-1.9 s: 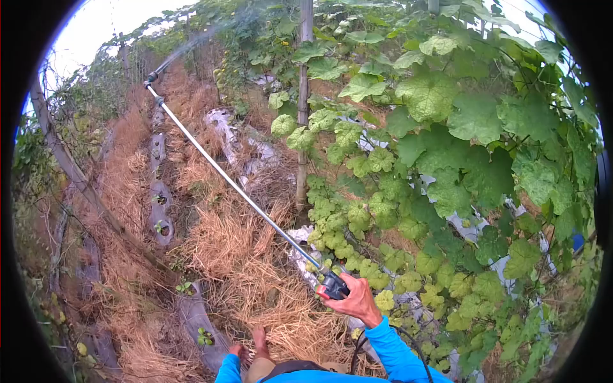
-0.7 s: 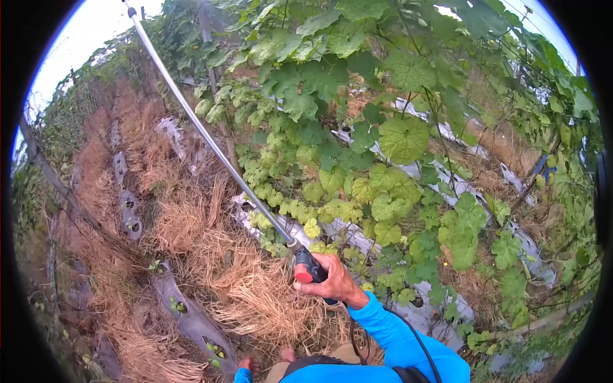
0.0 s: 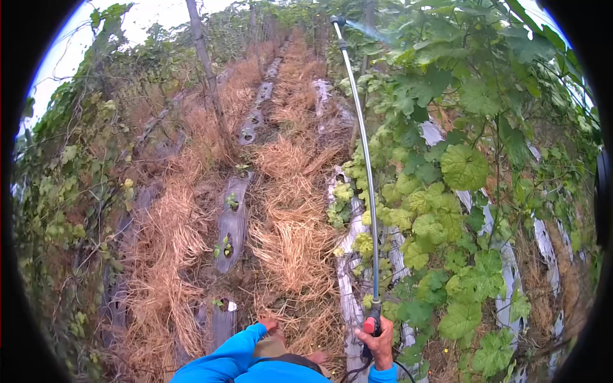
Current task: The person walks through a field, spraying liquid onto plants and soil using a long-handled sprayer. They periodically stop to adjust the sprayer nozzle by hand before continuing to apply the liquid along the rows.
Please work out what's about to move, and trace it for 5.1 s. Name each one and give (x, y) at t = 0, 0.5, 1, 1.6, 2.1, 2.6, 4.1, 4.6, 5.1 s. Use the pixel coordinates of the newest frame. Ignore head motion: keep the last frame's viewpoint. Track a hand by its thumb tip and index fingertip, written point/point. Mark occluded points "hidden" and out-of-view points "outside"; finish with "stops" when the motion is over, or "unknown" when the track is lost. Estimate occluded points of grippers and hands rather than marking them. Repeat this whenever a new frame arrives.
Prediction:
metal sprayer wand with black and red handle: (368, 168) (519, 266) outside outside hidden hidden hidden hidden hidden
left hand: (277, 323)/(279, 328) (270, 364)/(272, 365) outside outside outside outside unknown
right hand: (355, 330)/(368, 327) outside outside unknown

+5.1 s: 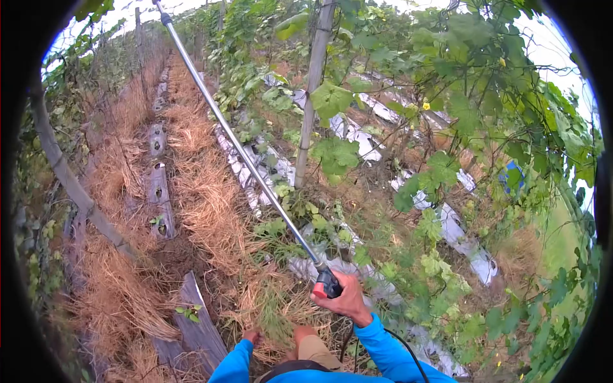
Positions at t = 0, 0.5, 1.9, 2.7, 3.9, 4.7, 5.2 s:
metal sprayer wand with black and red handle: (238, 146) (464, 165) hidden hidden hidden hidden hidden
left hand: (258, 330)/(262, 336) (277, 360)/(281, 364) outside outside unknown
right hand: (312, 297)/(324, 282) (395, 275)/(401, 253) outside unknown

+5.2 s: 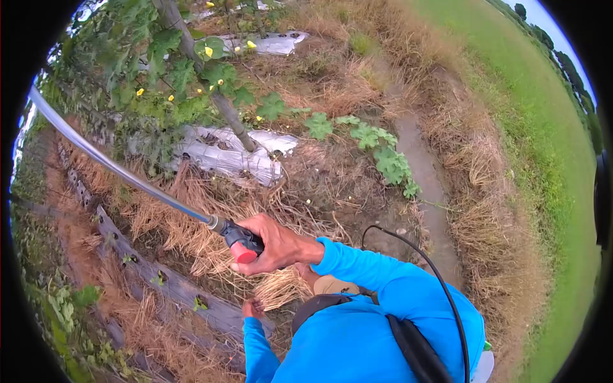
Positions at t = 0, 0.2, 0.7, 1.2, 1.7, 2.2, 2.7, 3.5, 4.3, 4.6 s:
metal sprayer wand with black and red handle: (125, 175) (186, 271) outside hidden (497, 21) hidden (528, 217) (461, 323) outside (514, 373)
left hand: (253, 299)/(257, 298) (273, 307)/(277, 309) (306, 315)/(312, 316) (323, 319)/(328, 320) (374, 289)/(378, 290) (373, 297)/(378, 298) (373, 321)/(375, 318) (428, 322)/(429, 320) (457, 313)/(457, 310) (461, 310)/(460, 306)
right hand: (239, 266)/(246, 251) (306, 318)/(305, 307) (383, 295)/(363, 262) (516, 32)/(491, 44) (502, 64)/(494, 73) (533, 32)/(520, 39) (503, 264)/(473, 257) (491, 292)/(478, 291) (510, 318)/(502, 323) (508, 312)/(500, 317)

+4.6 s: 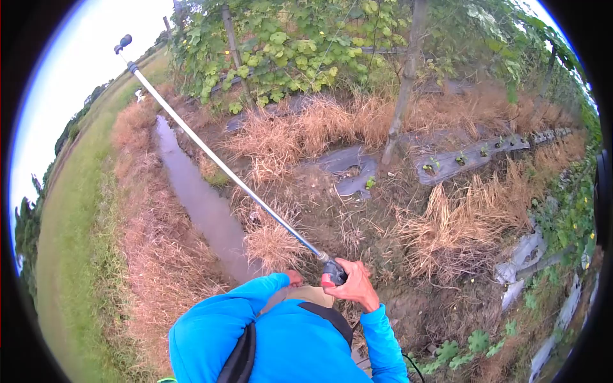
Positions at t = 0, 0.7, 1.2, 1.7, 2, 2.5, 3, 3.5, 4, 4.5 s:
metal sprayer wand with black and red handle: (228, 172) (294, 206) (336, 252) (376, 306) (377, 322) (395, 322) (407, 325) (398, 360) outside outside
left hand: (302, 281)/(301, 285) (222, 180)/(237, 182) (288, 171)/(301, 176) (379, 224)/(376, 229) (389, 238)/(383, 245) (420, 238)/(414, 247) (438, 239)/(431, 245) (447, 282)/(440, 297) (454, 312)/(443, 312) (465, 331)/(458, 321)
right hand: (327, 285)/(337, 271) (373, 301)/(390, 298) (379, 350)/(393, 345) outside outside outside outside outside outside outside

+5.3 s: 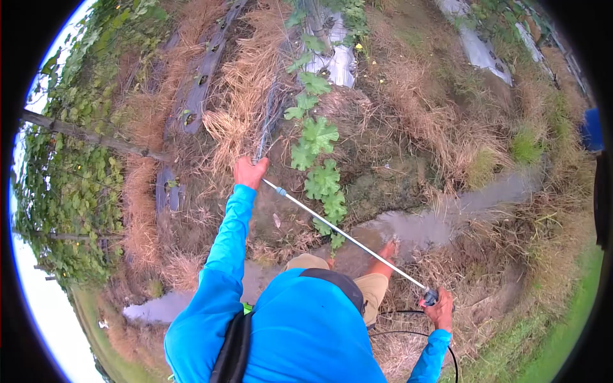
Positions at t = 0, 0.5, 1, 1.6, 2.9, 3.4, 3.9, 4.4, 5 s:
metal sprayer wand with black and red handle: (343, 233) (415, 194) (470, 189) (533, 115) hidden hidden hidden hidden hidden
left hand: (265, 160)/(257, 170) (324, 119)/(329, 130) (410, 95)/(411, 110) (515, 15)/(516, 26) (515, 153)/(512, 159) (530, 126)/(528, 130) (538, 135)/(537, 139) (552, 136)/(551, 138) (563, 121)/(562, 125)
right hand: (425, 303)/(438, 294) (475, 255)/(484, 247) (501, 258)/(507, 250) (535, 215)/(539, 208) (583, 128)/(581, 135) unknown

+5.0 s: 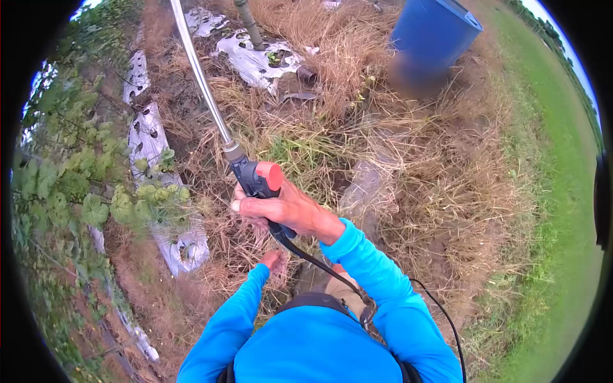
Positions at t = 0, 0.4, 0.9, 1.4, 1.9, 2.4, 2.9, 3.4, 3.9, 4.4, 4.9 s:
metal sprayer wand with black and red handle: (213, 107) outside outside outside outside outside outside outside outside outside outside
left hand: (281, 248)/(283, 256) (302, 201)/(303, 205) (341, 122)/(338, 125) (330, 57)/(323, 58) (319, 32)/(310, 36) (319, 39)/(315, 43) (338, 39)/(337, 43) (330, 8)/(329, 13) outside/(323, 4) outside outside
right hand: (236, 209)/(247, 201) (361, 48)/(365, 54) outside/(373, 1) outside outside outside outside outside outside outside outside

